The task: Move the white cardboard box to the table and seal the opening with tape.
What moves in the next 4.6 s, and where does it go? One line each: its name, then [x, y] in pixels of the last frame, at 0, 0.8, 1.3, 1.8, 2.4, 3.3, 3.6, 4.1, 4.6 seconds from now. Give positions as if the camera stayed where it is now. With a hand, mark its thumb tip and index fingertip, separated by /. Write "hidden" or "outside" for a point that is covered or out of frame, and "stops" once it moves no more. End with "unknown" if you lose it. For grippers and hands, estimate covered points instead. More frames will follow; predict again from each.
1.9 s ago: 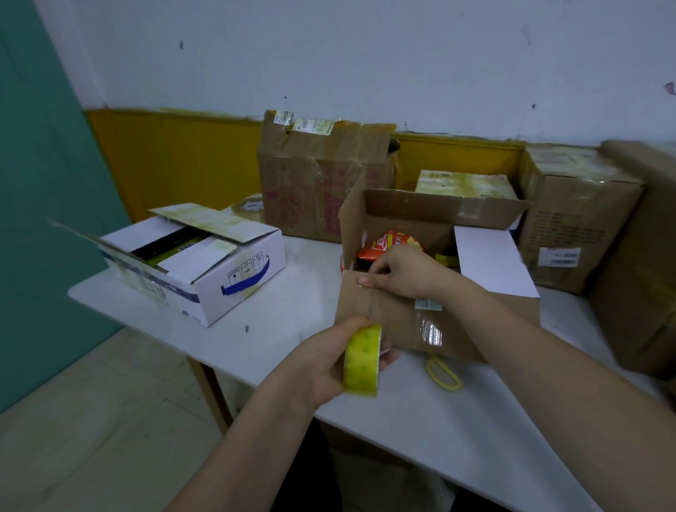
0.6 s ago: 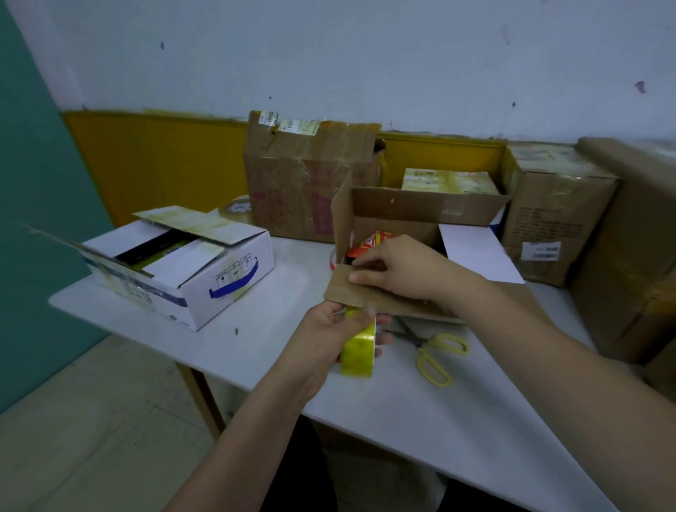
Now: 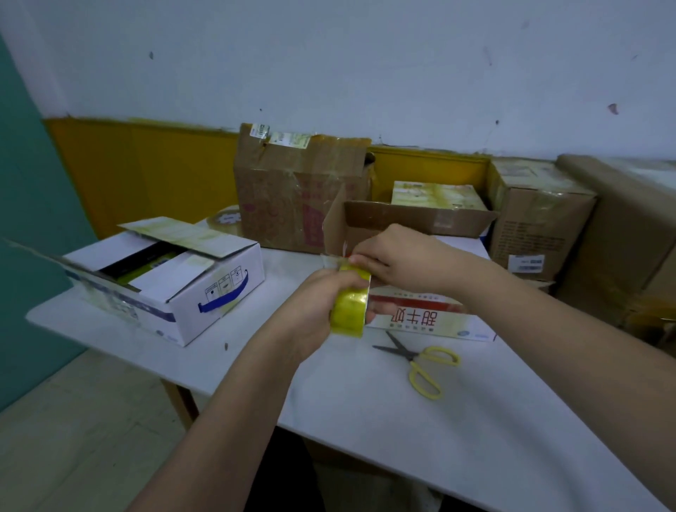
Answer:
yellow tape roll: [350, 301] [357, 316] [356, 325] [356, 326] [355, 334] [354, 337] [356, 341] stops
yellow-handled scissors: [415, 360] [415, 360] [415, 360] [416, 361] [413, 324] [395, 273] [395, 269] [387, 299] [395, 320]
left hand: [371, 280]/[382, 275] [361, 270]/[356, 291] [360, 279]/[362, 294] [363, 293]/[359, 295] [366, 299]/[375, 301] [368, 299]/[378, 303] [369, 299]/[377, 302] [365, 301]/[367, 307] [367, 305]/[369, 310]
right hand: [348, 259]/[368, 275] [347, 237]/[369, 232] [359, 272]/[348, 249] [421, 372]/[433, 360] [419, 325]/[422, 338] [391, 280]/[386, 301] [394, 262]/[387, 300] [383, 287]/[399, 333] [400, 332]/[395, 343]

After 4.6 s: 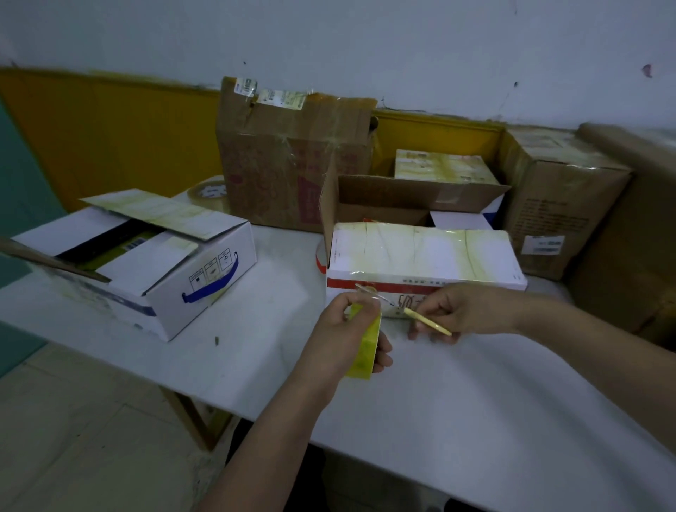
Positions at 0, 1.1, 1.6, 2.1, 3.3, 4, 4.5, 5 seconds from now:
white cardboard box with red stripe: [420, 264] [420, 264] [420, 264] [420, 264] [425, 263] [433, 271] [426, 269] [425, 269]
yellow tape roll: [364, 340] [318, 355] [194, 415] [200, 431] [194, 415] stops
yellow-handled scissors: [408, 311] [432, 349] stops
left hand: [378, 297]/[379, 302] [313, 332]/[330, 316] [202, 377]/[174, 327] [196, 360]/[158, 333] [326, 232]/[324, 222] [372, 261]/[338, 180] [368, 337]/[384, 274] [377, 232]/[349, 177]
right hand: [413, 324]/[408, 337] [365, 305]/[364, 295] [212, 349]/[219, 356] [204, 360]/[224, 348] [352, 242]/[362, 203] [413, 239]/[421, 187] [453, 196]/[456, 187] [460, 206]/[457, 217]

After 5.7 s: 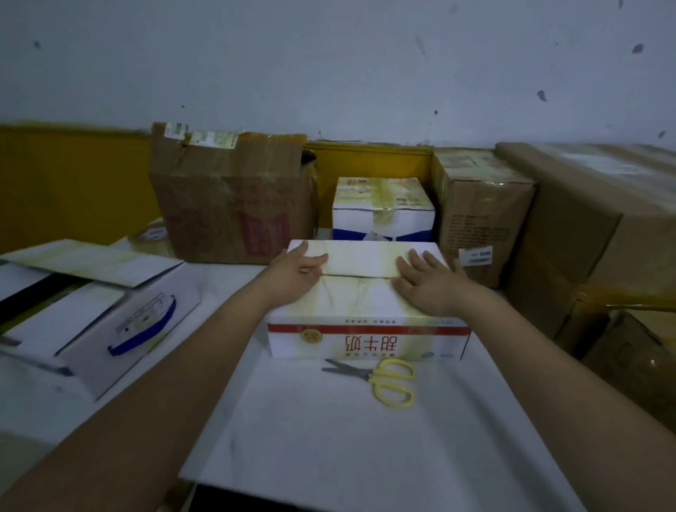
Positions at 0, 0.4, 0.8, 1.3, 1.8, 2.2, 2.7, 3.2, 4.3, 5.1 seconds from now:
yellow tape roll: [124, 483] [124, 483] [127, 500] [95, 504] [115, 398] [275, 276] [371, 206] [378, 247] [371, 247] [255, 294]
left hand: [322, 267]/[327, 253] [70, 386]/[66, 375] [127, 446]/[128, 441] [124, 428]/[120, 441] [149, 335]/[158, 350] [297, 225]/[309, 241] [364, 199]/[388, 163] [365, 249]/[367, 244] [348, 245]/[370, 232] [247, 275]/[289, 240]
right hand: [396, 277]/[401, 259] [190, 354]/[197, 357] [192, 382]/[183, 390] [173, 381]/[166, 405] [169, 339]/[156, 344] [327, 233]/[320, 230] [432, 197]/[438, 191] [439, 245]/[442, 238] [451, 230]/[437, 232] [404, 247]/[416, 235]

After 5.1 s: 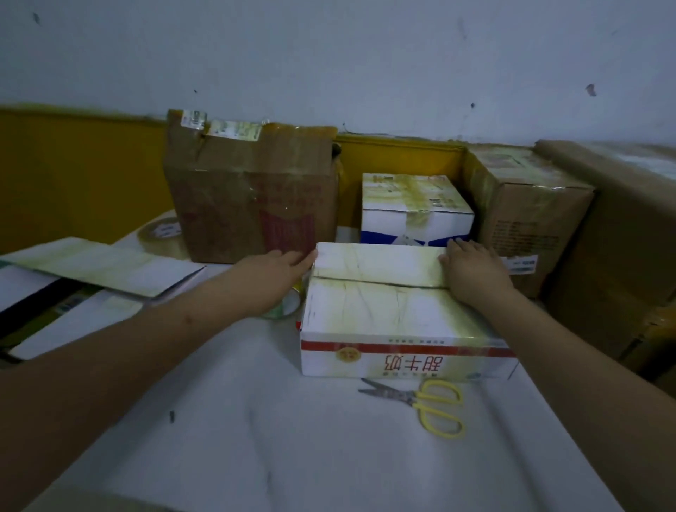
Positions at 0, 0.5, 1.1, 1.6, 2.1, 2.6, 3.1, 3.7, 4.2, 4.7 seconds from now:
white cardboard box with red stripe: [401, 309] [412, 310] [421, 319] stops
yellow tape roll: [281, 302] [273, 301] [294, 328] [307, 348] [299, 354] [287, 352] [290, 352] [275, 355] [247, 353] [220, 393]
yellow-handled scissors: [416, 399] [416, 399] [416, 399] [482, 443] [334, 265] [353, 291] [339, 349] [334, 357] [306, 387] [326, 402]
left hand: [272, 282]/[317, 244] [293, 284]/[295, 258] [324, 298]/[321, 313] [335, 319]/[341, 336] [335, 328]/[331, 347] [314, 317]/[321, 340] [314, 319]/[318, 339] [303, 329]/[306, 347] [280, 320]/[281, 332] [235, 346]/[258, 352]
right hand: [441, 254]/[452, 239] [296, 287]/[322, 250] [427, 329]/[435, 353] [503, 469]/[502, 445] [327, 263]/[327, 293] [339, 263]/[347, 337] [304, 332]/[356, 406] [317, 355]/[343, 399] [326, 396]/[325, 393] [270, 295]/[293, 293]

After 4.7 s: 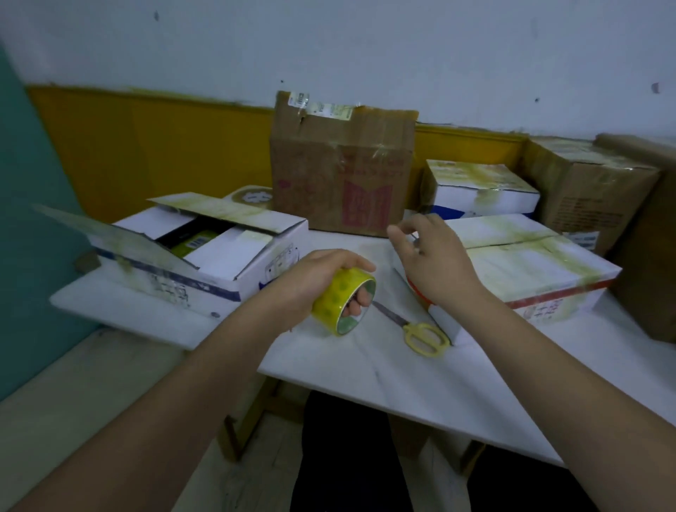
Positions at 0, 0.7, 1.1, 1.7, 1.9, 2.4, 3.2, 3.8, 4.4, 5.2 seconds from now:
white cardboard box with red stripe: [507, 272] [507, 272] [507, 272] [508, 274] [508, 274] [505, 275] [482, 276] stops
yellow tape roll: [344, 301] [269, 430] [280, 401] [280, 401] [280, 403] [281, 409] [281, 417] [273, 372] [441, 214] [428, 202]
left hand: [360, 264]/[374, 273] [288, 369]/[252, 330] [291, 349]/[243, 314] [475, 262]/[402, 248] [475, 261]/[430, 254] [481, 261]/[427, 253] [289, 367]/[269, 367] [313, 329]/[304, 341] [458, 236]/[473, 198] [414, 188]/[436, 186]
right hand: [385, 229]/[396, 234] [285, 349]/[304, 353] [319, 333]/[325, 309] [491, 262]/[499, 228] [472, 265]/[475, 234] [473, 261]/[474, 235] [308, 323]/[293, 333] [313, 284]/[301, 291] [495, 207]/[491, 223] [528, 279]/[514, 296]

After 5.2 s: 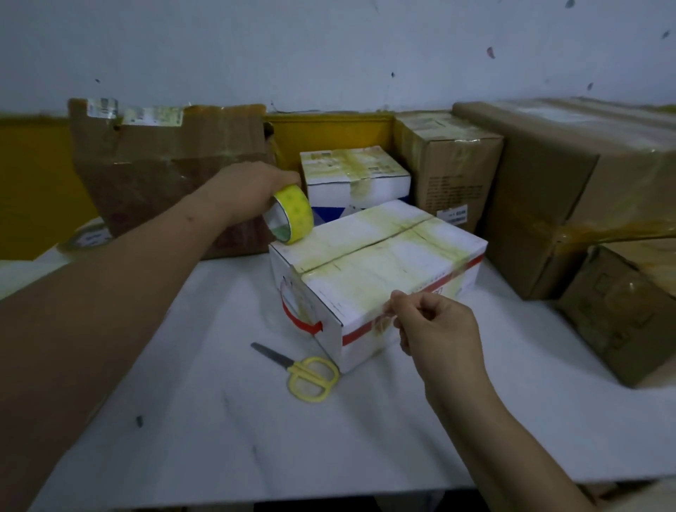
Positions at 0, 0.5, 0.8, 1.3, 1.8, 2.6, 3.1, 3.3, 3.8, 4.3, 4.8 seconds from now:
white cardboard box with red stripe: [375, 274] [375, 274] [375, 274] [375, 274] [385, 282] [378, 277] [415, 276] [439, 276] [475, 276] [483, 274] [417, 263]
yellow tape roll: [288, 214] [280, 217] [286, 212] [289, 219] [285, 245] [282, 238] [418, 160] [476, 171] [401, 244] [435, 236] [413, 256]
left hand: [273, 198]/[299, 192] [274, 199]/[295, 194] [273, 198]/[292, 189] [277, 206]/[296, 200] [271, 241]/[286, 235] [280, 256]/[289, 262] [399, 180]/[416, 186] [440, 174]/[455, 179] [380, 240]/[402, 221] [444, 258]/[439, 268] [382, 253]/[358, 212]
right hand: [397, 290]/[386, 315] [391, 310]/[380, 336] [388, 312]/[378, 337] [403, 312]/[394, 339] [453, 315]/[446, 339] [420, 295]/[424, 296] [487, 178]/[466, 154] [467, 201]/[478, 165] [536, 237]/[518, 172] [585, 252]/[561, 209] [466, 250]/[452, 258]

